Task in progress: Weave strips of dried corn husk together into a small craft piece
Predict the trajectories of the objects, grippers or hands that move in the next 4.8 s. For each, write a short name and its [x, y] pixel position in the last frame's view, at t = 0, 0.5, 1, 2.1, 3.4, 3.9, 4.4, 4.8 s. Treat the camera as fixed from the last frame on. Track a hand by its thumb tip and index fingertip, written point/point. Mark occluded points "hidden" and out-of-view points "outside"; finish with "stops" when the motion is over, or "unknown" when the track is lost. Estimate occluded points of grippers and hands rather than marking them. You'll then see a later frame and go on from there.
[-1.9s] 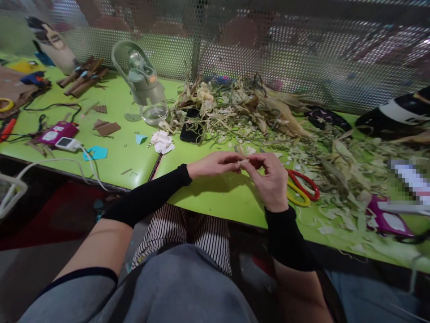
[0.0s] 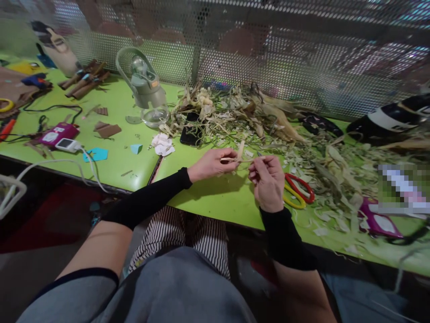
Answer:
woven corn husk strips: [239, 159] [240, 163] [244, 166] [236, 164] [236, 155] [239, 159] [239, 167] [240, 166]
left hand: [239, 164]/[237, 163] [241, 157]/[241, 161] [240, 158]/[241, 165] [241, 174]/[236, 181] [237, 155]/[242, 157] [243, 163]/[241, 165] [235, 167]/[241, 171] [245, 171]/[241, 178]
right hand: [255, 156]/[255, 161] [238, 160]/[238, 158] [259, 155]/[253, 160] [235, 162]/[235, 160] [220, 171]/[226, 184] [249, 158]/[247, 176] [270, 150]/[250, 161] [249, 157]/[244, 165]

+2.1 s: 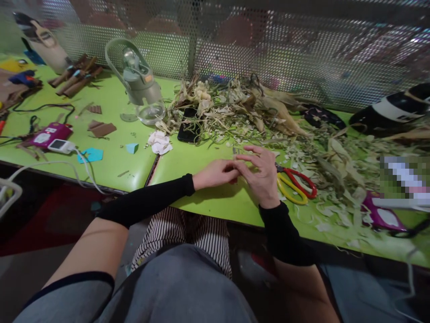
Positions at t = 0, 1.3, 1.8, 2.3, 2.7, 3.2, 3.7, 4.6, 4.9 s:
woven corn husk strips: [236, 161] [236, 152] [240, 156] [239, 164] [241, 164] [240, 163] [237, 173] [235, 181] [239, 161]
left hand: [242, 171]/[236, 178] [238, 152]/[243, 154] [244, 160]/[241, 162] [235, 165]/[242, 168] [245, 169]/[241, 175] [238, 156]/[248, 165] [241, 173]/[241, 178] [251, 179]/[245, 187] [236, 156]/[248, 165]
right hand: [235, 160]/[235, 157] [220, 169]/[226, 182] [250, 155]/[248, 174] [272, 146]/[251, 157] [249, 154]/[245, 163] [263, 148]/[249, 151] [237, 161]/[233, 158] [236, 161]/[235, 165] [267, 146]/[266, 137]

